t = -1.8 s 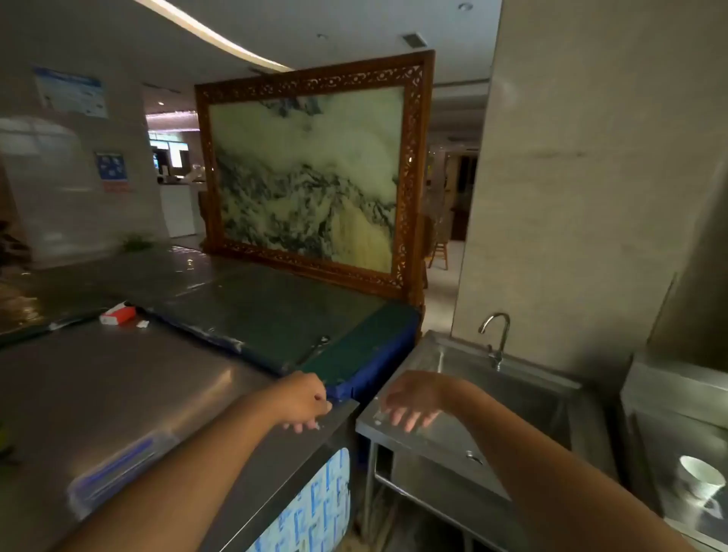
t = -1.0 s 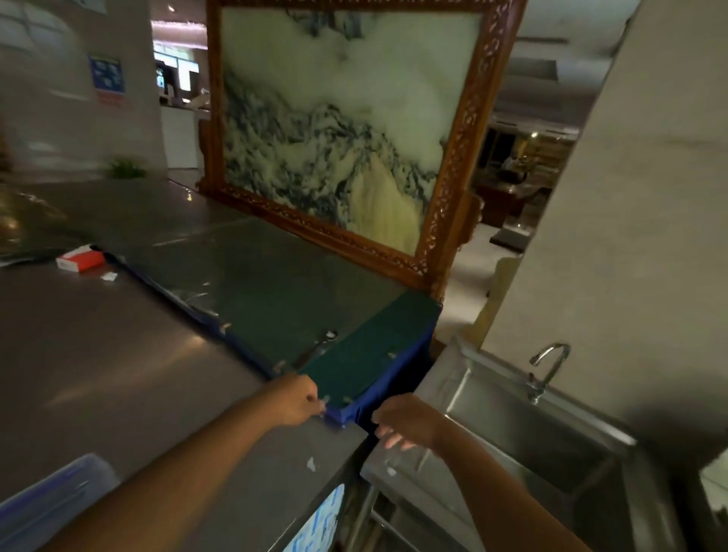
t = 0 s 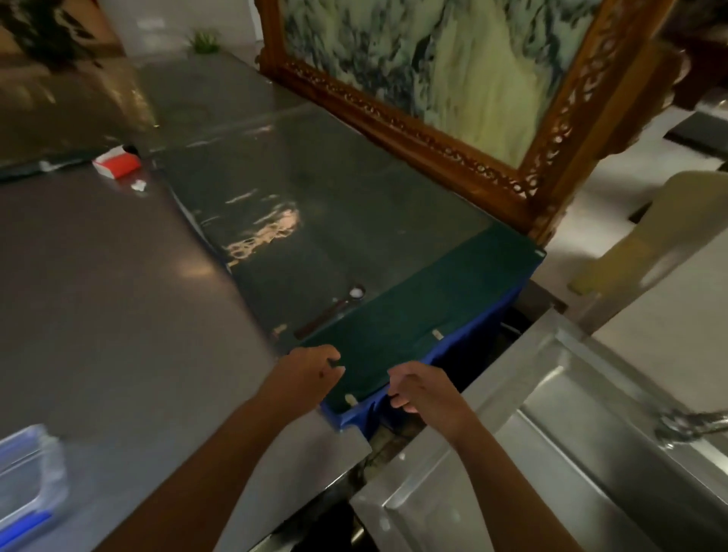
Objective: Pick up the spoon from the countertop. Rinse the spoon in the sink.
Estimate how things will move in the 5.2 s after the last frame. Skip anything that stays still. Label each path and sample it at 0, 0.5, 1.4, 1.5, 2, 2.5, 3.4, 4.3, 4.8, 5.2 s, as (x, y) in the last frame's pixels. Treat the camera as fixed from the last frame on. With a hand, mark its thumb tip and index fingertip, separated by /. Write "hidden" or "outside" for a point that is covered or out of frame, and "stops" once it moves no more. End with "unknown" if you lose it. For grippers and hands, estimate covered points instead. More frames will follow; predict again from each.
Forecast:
dark long-handled measuring spoon: (332, 312) (332, 312) (341, 306) (340, 306) (362, 303) (491, 384) outside (686, 439) (606, 429) (612, 431)
chrome faucet lever: (671, 423) (671, 423) (671, 423) (671, 423) (671, 423) (671, 423) (671, 423) (671, 423) (671, 423) (692, 421)
left hand: (338, 363)/(335, 358) (331, 323)/(325, 308) (332, 309)/(332, 307) (330, 307)/(332, 307) (353, 307)/(359, 304) (473, 390)/(478, 390) outside (714, 462)/(726, 459) (625, 444)/(632, 444) (630, 441)/(639, 441)
right hand: (398, 387)/(391, 382) (374, 318)/(376, 310) (354, 303)/(359, 285) (355, 302)/(360, 285) (386, 305)/(397, 289) (527, 402)/(544, 383) outside outside (689, 456)/(713, 455) (687, 408)/(692, 413)

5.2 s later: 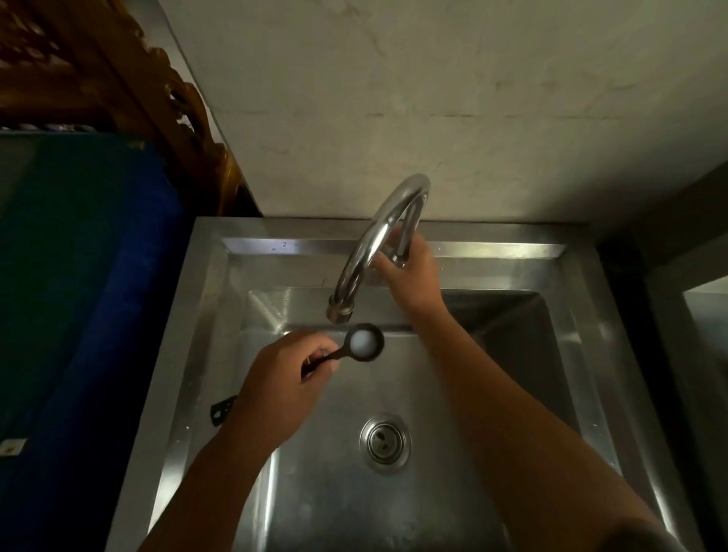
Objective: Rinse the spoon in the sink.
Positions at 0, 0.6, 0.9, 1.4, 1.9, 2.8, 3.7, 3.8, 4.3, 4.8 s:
dark long-handled measuring spoon: (307, 370) (307, 359) (309, 353) (308, 353) (294, 357) (305, 338) (332, 331) (335, 328) (338, 330) (355, 326)
chrome faucet lever: (388, 252) (389, 249) (373, 236) stops
left hand: (332, 362)/(337, 357) (333, 350)/(339, 343) (335, 343)/(339, 338) (337, 343)/(343, 344) (322, 348)/(326, 340) (336, 324)/(332, 339) (344, 316)/(325, 362) (338, 318)/(342, 357) (338, 286)/(334, 281) (321, 267)/(330, 267)
right hand: (367, 251)/(384, 240) (373, 241)/(380, 244) (377, 240)/(380, 243) (379, 251)/(383, 245) (341, 327)/(336, 326) (362, 295)/(344, 292) (351, 307)/(334, 308) (346, 312)/(329, 299) (348, 296)/(337, 317) (380, 361)/(376, 383)

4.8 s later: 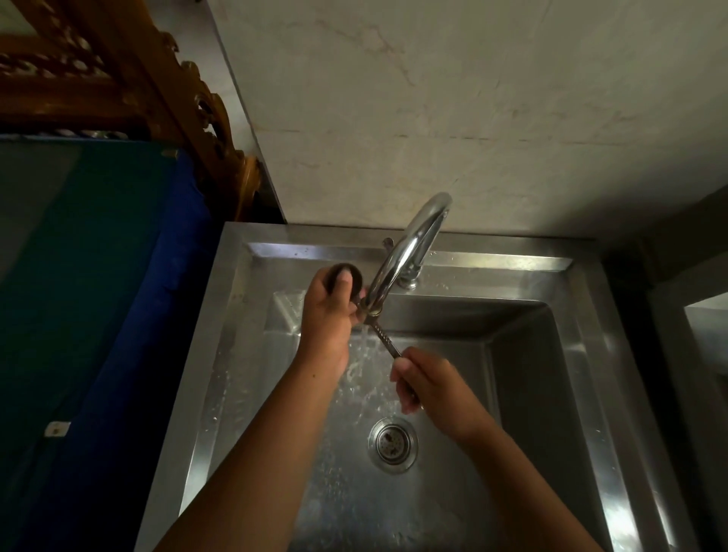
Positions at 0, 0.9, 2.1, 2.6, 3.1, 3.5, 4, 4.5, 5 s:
dark long-handled measuring spoon: (375, 328) (369, 338) (322, 343) (325, 356) (327, 355) (321, 368) (376, 472) outside outside
chrome faucet lever: (389, 245) (389, 245) (389, 245) (386, 245) (388, 249) (402, 272) (394, 277) stops
left hand: (346, 272)/(353, 273) (347, 278)/(360, 288) (378, 319)/(368, 327) (366, 331)/(369, 345) (366, 333)/(376, 325) (374, 340)/(372, 339) (364, 397)/(381, 373) outside/(404, 492) unknown
right hand: (398, 361)/(394, 381) (378, 362)/(374, 391) (385, 319)/(370, 315) (376, 277)/(380, 258) (377, 279)/(376, 262) (379, 290)/(376, 274) (407, 437)/(355, 475) outside outside

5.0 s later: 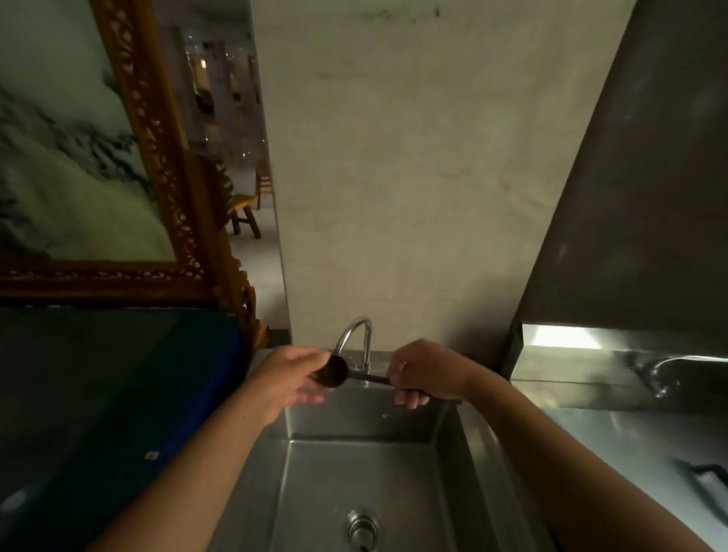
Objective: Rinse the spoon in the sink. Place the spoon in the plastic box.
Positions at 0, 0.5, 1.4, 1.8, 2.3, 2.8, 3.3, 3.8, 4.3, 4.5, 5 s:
dark long-handled measuring spoon: (381, 381) (361, 310) (361, 314) (366, 323) (358, 331) (316, 376) (305, 380) (244, 391) outside hidden hidden
left hand: (328, 358)/(330, 356) (306, 289)/(308, 285) (305, 305)/(312, 290) (312, 316)/(320, 300) (303, 315)/(310, 301) (318, 375)/(331, 368) (291, 378)/(306, 368) (224, 394)/(239, 380) outside unknown
right hand: (397, 376)/(395, 386) (388, 304)/(379, 311) (381, 310)/(377, 313) (385, 320)/(382, 322) (380, 327)/(375, 330) (337, 391)/(330, 390) (358, 393)/(355, 387) (301, 392)/(293, 386) outside outside unknown

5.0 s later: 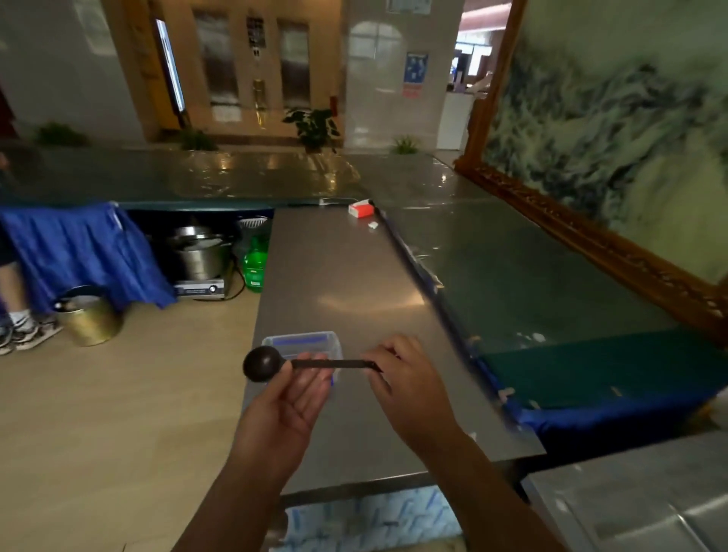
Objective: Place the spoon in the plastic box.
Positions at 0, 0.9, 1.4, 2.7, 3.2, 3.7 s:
dark long-handled measuring spoon: (312, 364) (279, 331) (286, 335) (292, 353) stops
left hand: (295, 365)/(316, 355) (261, 332)/(279, 325) (272, 331)/(284, 333) (279, 348)/(292, 355) stops
right hand: (371, 367)/(365, 364) (317, 334)/(316, 332) (316, 343)/(317, 341) (311, 357)/(312, 354) stops

